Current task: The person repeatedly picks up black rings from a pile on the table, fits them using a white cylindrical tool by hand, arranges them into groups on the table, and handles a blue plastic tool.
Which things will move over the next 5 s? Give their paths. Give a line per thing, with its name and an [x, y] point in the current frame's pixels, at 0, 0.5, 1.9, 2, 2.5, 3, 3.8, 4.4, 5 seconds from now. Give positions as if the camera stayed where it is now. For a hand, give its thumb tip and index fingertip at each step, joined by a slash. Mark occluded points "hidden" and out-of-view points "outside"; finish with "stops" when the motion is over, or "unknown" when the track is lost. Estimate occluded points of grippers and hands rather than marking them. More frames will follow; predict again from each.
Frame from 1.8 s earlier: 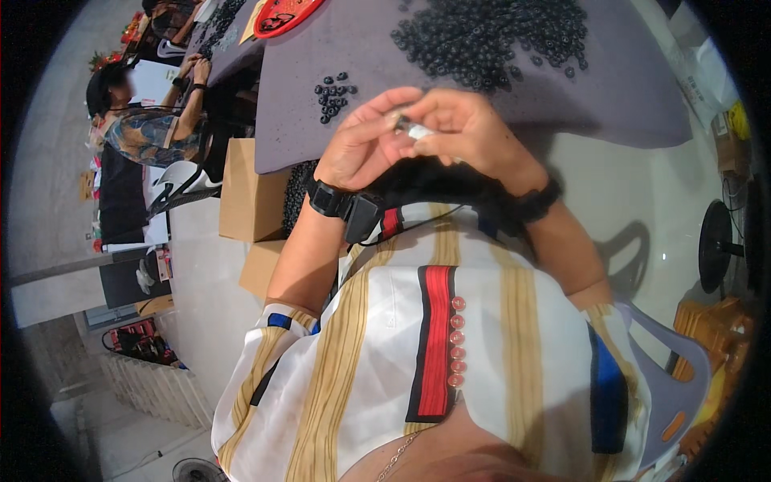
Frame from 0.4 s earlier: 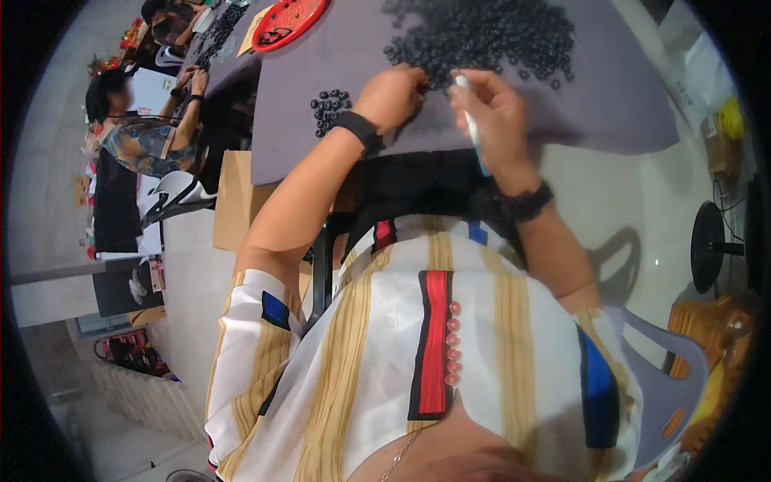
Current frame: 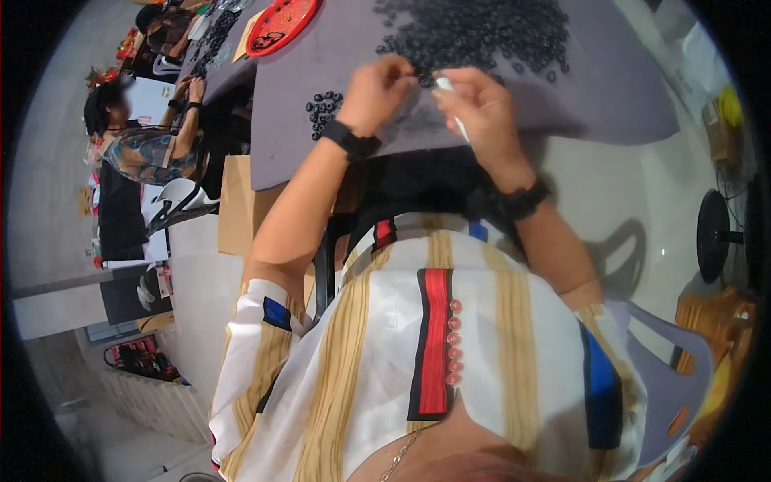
white and blue pen-like tool: [458, 118] [420, 125] [425, 137] [426, 135] [419, 123] [428, 129] [445, 103] [441, 102] [432, 96]
small black ring: hidden [397, 104] [396, 122] [398, 118] [398, 107] [402, 113] hidden hidden hidden
small black ring: hidden [374, 60] [374, 60] [374, 60] [374, 60] [374, 60] [374, 60] [381, 67] [389, 75]
left hand: [408, 84]/[408, 76] [382, 99]/[393, 99] [383, 111]/[398, 97] [388, 110]/[402, 95] [388, 100]/[401, 85] [391, 108]/[403, 93] [385, 80]/[389, 76] [369, 55]/[363, 54] [378, 69]/[398, 67]
right hand: [441, 97]/[437, 79] [410, 133]/[405, 104] [410, 137]/[397, 117] [411, 134]/[398, 114] [412, 131]/[400, 108] [413, 127]/[403, 114] [430, 104]/[422, 90] [427, 95]/[422, 82] [424, 102]/[418, 80]

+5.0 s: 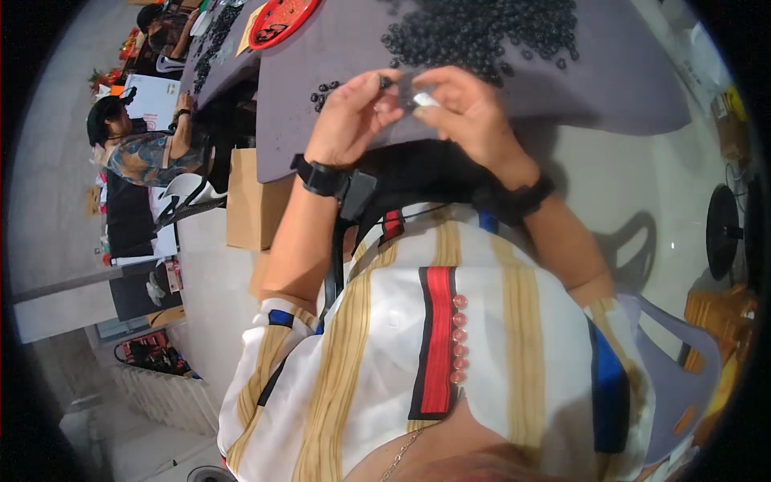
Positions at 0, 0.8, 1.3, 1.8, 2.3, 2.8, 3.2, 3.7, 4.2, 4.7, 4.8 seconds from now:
white and blue pen-like tool: [431, 106] [421, 132] [430, 143] [418, 134] [440, 129] [450, 117] [448, 114] [435, 110] [431, 119] [438, 134] [439, 133]
small black ring: [385, 82] [404, 114] [404, 120] [399, 118] [410, 103] hidden hidden hidden hidden hidden hidden
small black ring: hidden hidden hidden hidden hidden hidden hidden [407, 86] [408, 100] [410, 112] [410, 112]
left hand: [374, 76]/[396, 73] [390, 103]/[401, 95] [395, 108]/[404, 97] [389, 105]/[399, 94] [393, 96]/[401, 88] [373, 63]/[370, 59] [399, 69]/[392, 63] [391, 74]/[406, 81] [396, 93]/[405, 95] [400, 103]/[414, 94] [403, 104]/[415, 95]
right hand: [423, 113]/[416, 88] [414, 138]/[401, 108] [417, 136]/[401, 114] [413, 144]/[398, 113] [426, 123]/[415, 104] [432, 106]/[425, 90] [433, 107]/[426, 91] [427, 114]/[418, 82] [423, 128]/[412, 98] [425, 128]/[412, 111] [425, 130]/[411, 109]

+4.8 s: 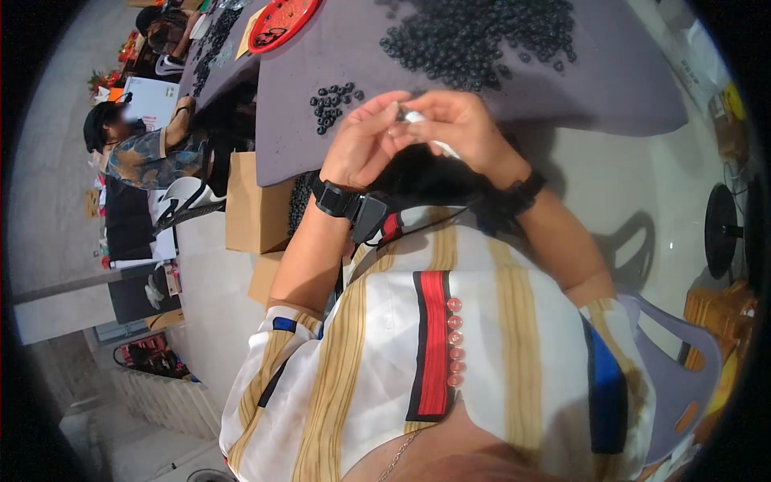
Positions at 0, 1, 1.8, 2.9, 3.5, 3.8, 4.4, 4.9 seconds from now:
white and blue pen-like tool: [430, 133] [453, 126] [445, 126] [434, 120] [429, 123] [420, 128] [415, 124] [412, 122]
left hand: [394, 104]/[407, 95] [357, 92]/[360, 83] [387, 72]/[388, 66] outside [418, 5]/outside [424, 22]/[413, 11] [400, 20]/[393, 11] [405, 45]/[397, 38]
right hand: [415, 129]/[402, 109] [432, 106]/[426, 92] [426, 108]/[419, 95] [424, 119]/[419, 101] [418, 125]/[414, 110] [410, 133]/[405, 116] [405, 131]/[401, 117] [404, 129]/[398, 115]

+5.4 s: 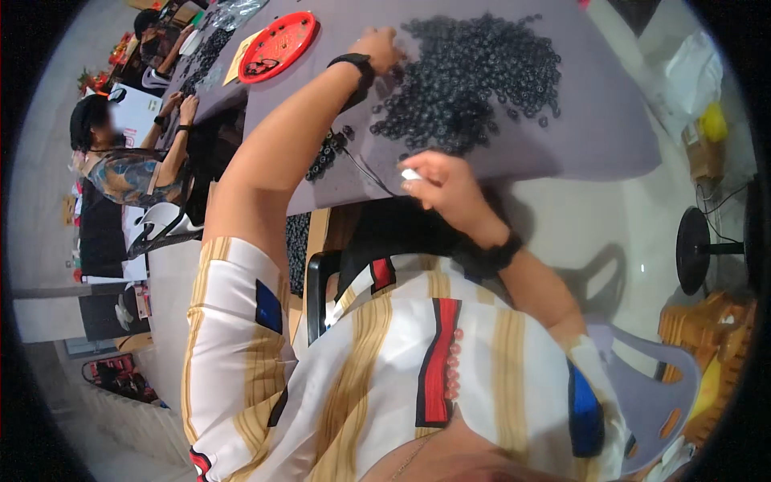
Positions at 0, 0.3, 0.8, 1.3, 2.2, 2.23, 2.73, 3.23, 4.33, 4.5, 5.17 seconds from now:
white and blue pen-like tool: [416, 178] [413, 178] [411, 180] [409, 186] [408, 197] [408, 196] [404, 205] [405, 205] [411, 199] [409, 199] [423, 165]
left hand: [405, 48]/[396, 37] [411, 71]/[402, 60] [410, 85]/[404, 81] [346, 132]/[343, 126] [369, 180]/[382, 171] [368, 180]/[381, 171] [371, 192]/[385, 167] [374, 188]/[390, 163] [378, 183]/[397, 153] [380, 186]/[398, 155] [316, 151]/[311, 149]
right hand: [407, 186]/[403, 170] [407, 186]/[402, 172] [404, 187]/[398, 173] [403, 194]/[395, 178] [401, 205]/[395, 178] [401, 205]/[395, 180] [396, 217]/[382, 191] [402, 217]/[381, 190] [406, 210]/[386, 186] [404, 211]/[385, 188] [418, 166]/[413, 161]

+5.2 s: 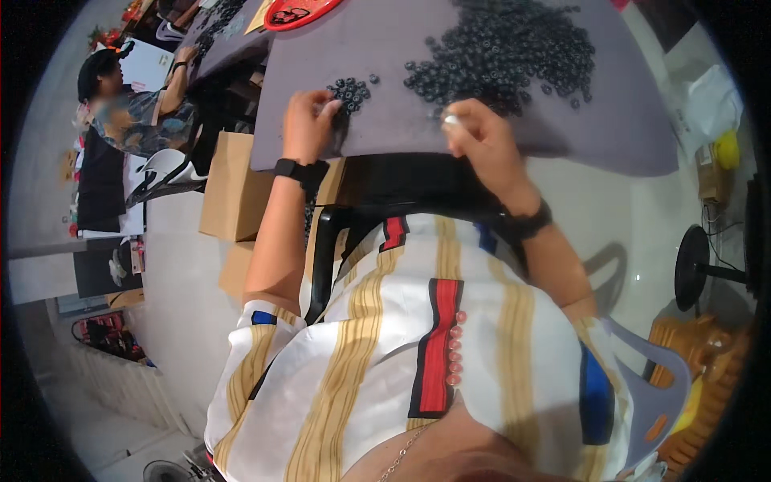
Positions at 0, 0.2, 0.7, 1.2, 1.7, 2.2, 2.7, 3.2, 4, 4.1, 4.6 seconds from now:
white and blue pen-like tool: [455, 125] [448, 127] [453, 125] [453, 124] [450, 125] [445, 138] [433, 155] [433, 171] [479, 154] [476, 154] [468, 157]
small black ring: [373, 78] hidden hidden hidden [429, 105] [428, 125] [417, 141] [410, 148] hidden hidden hidden
left hand: [338, 103]/[333, 101] [372, 79]/[373, 69] [398, 61]/[400, 57] [406, 63]/[407, 58] [414, 99]/[426, 101] [410, 119]/[418, 116] [404, 133]/[415, 123] [397, 137]/[413, 128] [373, 98]/[372, 90] [383, 87]/[383, 75] [399, 93]/[391, 83]
right hand: [451, 126]/[445, 120] [444, 132]/[441, 127] [447, 129]/[446, 125] [443, 131]/[441, 118] [441, 131]/[436, 100] [435, 148]/[430, 123] [425, 163]/[416, 138] [417, 169]/[410, 149] [461, 120]/[454, 98] [459, 121]/[451, 98] [451, 129]/[443, 104]

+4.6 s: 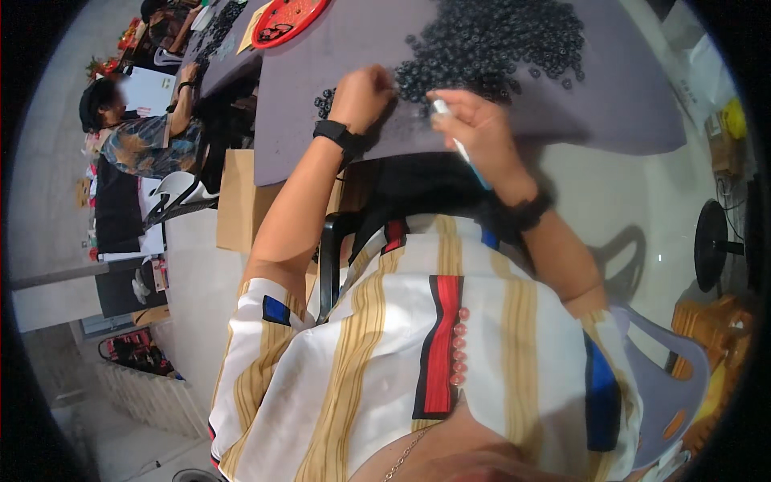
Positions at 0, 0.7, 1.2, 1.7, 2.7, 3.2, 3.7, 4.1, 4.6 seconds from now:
white and blue pen-like tool: [459, 145] [420, 145] [416, 145] [415, 145] [414, 150] [419, 148] [443, 129] [472, 116] [453, 102]
small black ring: hidden [398, 123] [396, 128] [395, 130] [395, 139] [400, 134] [393, 111] [388, 95] [381, 77]
left hand: [391, 91]/[382, 82] [390, 116]/[402, 115] [385, 121]/[398, 113] [383, 123]/[400, 115] [381, 131]/[397, 122] [388, 127]/[401, 117] [383, 112]/[386, 105] [406, 103]/[407, 88] [414, 103]/[413, 100]
right hand: [439, 118]/[429, 96] [411, 152]/[404, 117] [409, 152]/[399, 123] [410, 152]/[396, 122] [410, 160]/[396, 134] [413, 155]/[401, 132] [432, 124]/[422, 106] [456, 99]/[449, 76] [445, 107]/[438, 84]

